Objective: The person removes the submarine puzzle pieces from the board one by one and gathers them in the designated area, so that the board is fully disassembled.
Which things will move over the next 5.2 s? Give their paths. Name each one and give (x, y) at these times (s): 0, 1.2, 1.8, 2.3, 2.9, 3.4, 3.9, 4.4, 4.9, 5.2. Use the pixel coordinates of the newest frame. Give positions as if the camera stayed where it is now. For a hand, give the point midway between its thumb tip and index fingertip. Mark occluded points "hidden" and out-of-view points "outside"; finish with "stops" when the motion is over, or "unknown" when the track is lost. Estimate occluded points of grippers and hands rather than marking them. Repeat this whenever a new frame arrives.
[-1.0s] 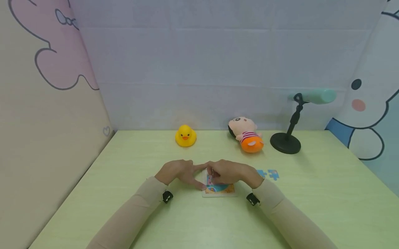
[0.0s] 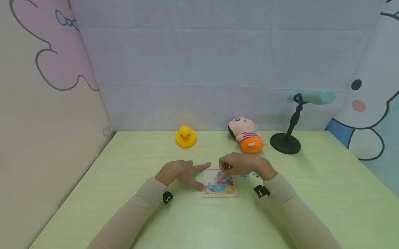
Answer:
blue and pink edge puzzle piece: (221, 176) (240, 181) (246, 183) stops
right hand: (223, 175) (241, 177) (245, 180) (247, 181) (248, 179) (244, 176) (237, 171) (232, 171) (231, 171) (229, 172)

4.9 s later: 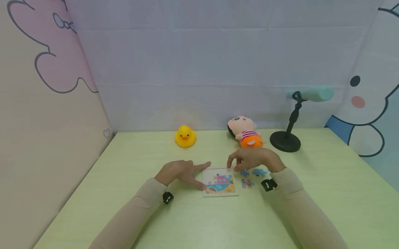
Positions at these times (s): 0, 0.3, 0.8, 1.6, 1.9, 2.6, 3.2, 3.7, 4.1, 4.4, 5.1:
pink center puzzle piece: (219, 180) (219, 180) (219, 180) (219, 180) (219, 180) (219, 179) (219, 179) (219, 178) (222, 176) (227, 175) (241, 177)
right hand: (231, 170) (229, 171) (225, 174) (227, 177) (226, 176) (222, 179) (221, 178) (219, 177) (221, 173) (226, 171) (241, 170)

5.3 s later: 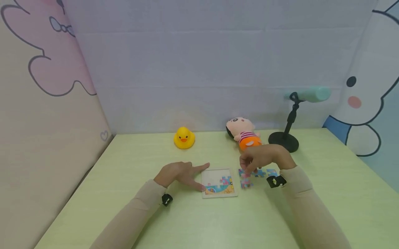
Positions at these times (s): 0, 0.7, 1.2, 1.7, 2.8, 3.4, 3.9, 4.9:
pink center puzzle piece: (244, 177) (259, 183) stops
right hand: (246, 173) (260, 175) (260, 176) (259, 176) (241, 172) (229, 175) (225, 180) (224, 183)

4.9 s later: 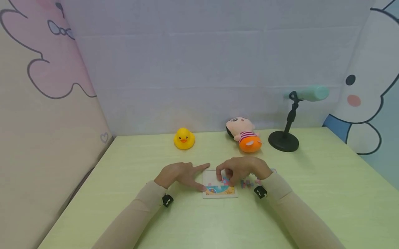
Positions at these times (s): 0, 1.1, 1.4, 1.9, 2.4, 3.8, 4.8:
puzzle piece with submarine tail: (226, 181) (226, 179) (228, 180) (233, 180) (235, 181) (252, 184) (268, 182)
right hand: (225, 183) (225, 180) (224, 180) (229, 179) (233, 180) (248, 183) (264, 178)

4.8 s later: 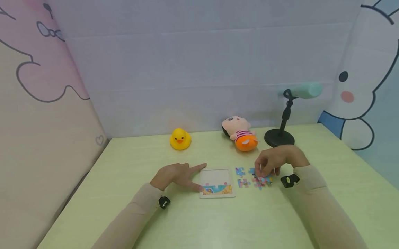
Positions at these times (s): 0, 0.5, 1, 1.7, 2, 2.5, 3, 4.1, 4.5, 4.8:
puzzle piece with submarine tail: (265, 181) (269, 182) stops
right hand: (261, 177) (266, 179) (268, 179) (263, 177) (260, 176) (255, 176) (247, 174) (235, 174) (228, 178) (223, 181)

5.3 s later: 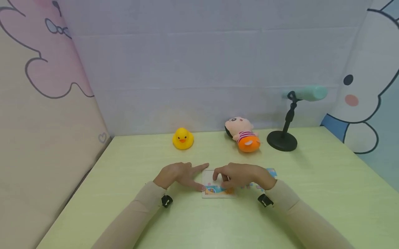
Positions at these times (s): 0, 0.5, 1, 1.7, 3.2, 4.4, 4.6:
orange and blue corner puzzle piece: (210, 190) (210, 190) (210, 191) (210, 191) (213, 192) (218, 196) (218, 197)
right hand: (218, 185) (215, 189) (211, 191) (210, 191) (214, 187) (217, 189) (218, 189)

